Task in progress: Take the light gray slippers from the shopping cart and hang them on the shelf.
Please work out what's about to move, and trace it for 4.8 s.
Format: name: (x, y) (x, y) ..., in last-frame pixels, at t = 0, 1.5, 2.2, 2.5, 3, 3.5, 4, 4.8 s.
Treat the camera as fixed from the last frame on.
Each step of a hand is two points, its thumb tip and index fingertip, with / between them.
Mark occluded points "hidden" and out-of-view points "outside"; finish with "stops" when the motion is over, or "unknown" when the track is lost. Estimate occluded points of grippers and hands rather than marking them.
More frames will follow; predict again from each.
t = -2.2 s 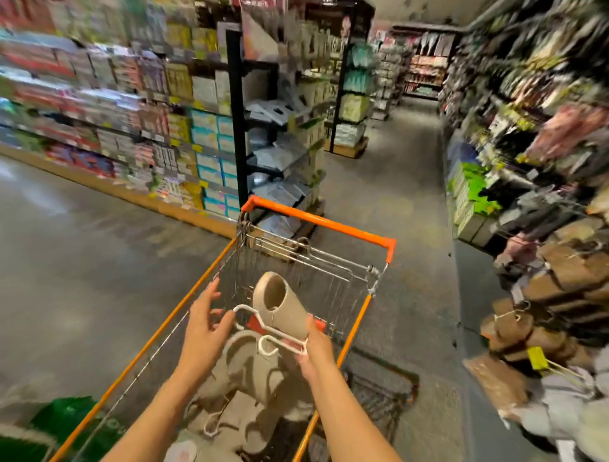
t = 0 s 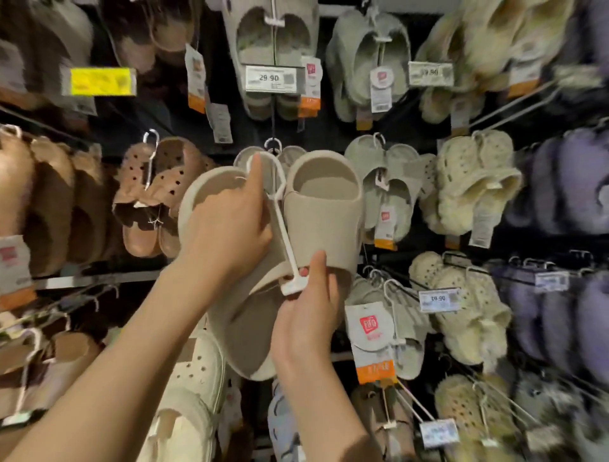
beige slippers with side holes on a hanger: (274, 252) (273, 181) (279, 185) (276, 187) hidden hidden hidden hidden
left hand: (262, 199)/(254, 133) (272, 164)/(272, 144) (273, 176)/(271, 160) (234, 155)/(231, 143) unknown
right hand: (317, 256)/(319, 260) (272, 162)/(272, 162) (266, 179)/(274, 179) (248, 177)/(260, 154) outside unknown

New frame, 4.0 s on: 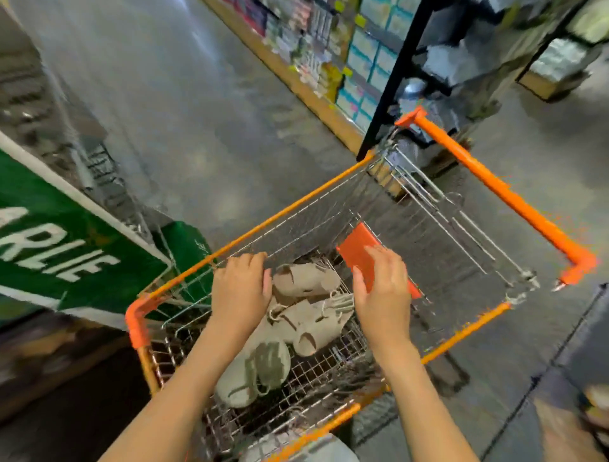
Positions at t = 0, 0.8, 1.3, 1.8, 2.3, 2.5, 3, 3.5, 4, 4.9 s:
beige slippers on a white hanger: (310, 325) (310, 325) (319, 314) (318, 310) (315, 307) (315, 311) (316, 311) (315, 306) (299, 308) (307, 296)
left hand: (265, 270)/(262, 258) (309, 276)/(289, 262) (316, 273)/(294, 265) (310, 283)/(300, 289) (307, 295)/(304, 300) (308, 296)/(305, 300) (312, 297)/(311, 299) (319, 284)/(312, 293) (303, 274)/(303, 280) (291, 297)/(281, 299)
right hand: (358, 266)/(368, 248) (359, 283)/(372, 283) (346, 299)/(348, 298) (347, 293)/(345, 293) (344, 304)/(341, 302) (347, 310)/(348, 310) (343, 312)/(335, 309) (334, 300)/(334, 298) (314, 302)/(308, 300) (331, 295)/(327, 289)

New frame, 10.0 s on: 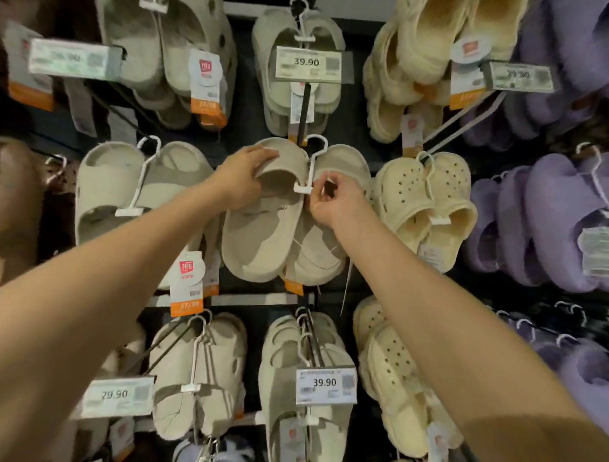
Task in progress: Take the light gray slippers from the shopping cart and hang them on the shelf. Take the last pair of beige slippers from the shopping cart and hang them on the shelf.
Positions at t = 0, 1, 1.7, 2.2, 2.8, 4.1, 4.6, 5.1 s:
beige slippers on a white hanger: (295, 210) (294, 217) (231, 192) stops
left hand: (257, 183)/(275, 148) (255, 219)/(255, 166) outside/(14, 178) unknown
right hand: (325, 171)/(322, 174) (312, 189)/(308, 198) (55, 190)/(71, 181) unknown

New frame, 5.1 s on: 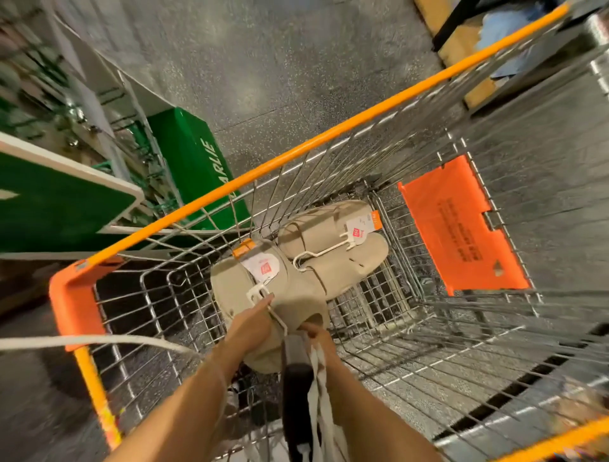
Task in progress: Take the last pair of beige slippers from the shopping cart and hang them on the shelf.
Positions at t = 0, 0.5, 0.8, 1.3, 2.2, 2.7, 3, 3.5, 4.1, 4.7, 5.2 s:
light gray slippers on a white hanger: (269, 303) (359, 309) (594, 452) hidden hidden hidden hidden hidden hidden hidden hidden
left hand: (267, 306)/(271, 293) (302, 318)/(309, 294) outside unknown
right hand: (298, 339)/(291, 337) (379, 329)/(367, 316) unknown

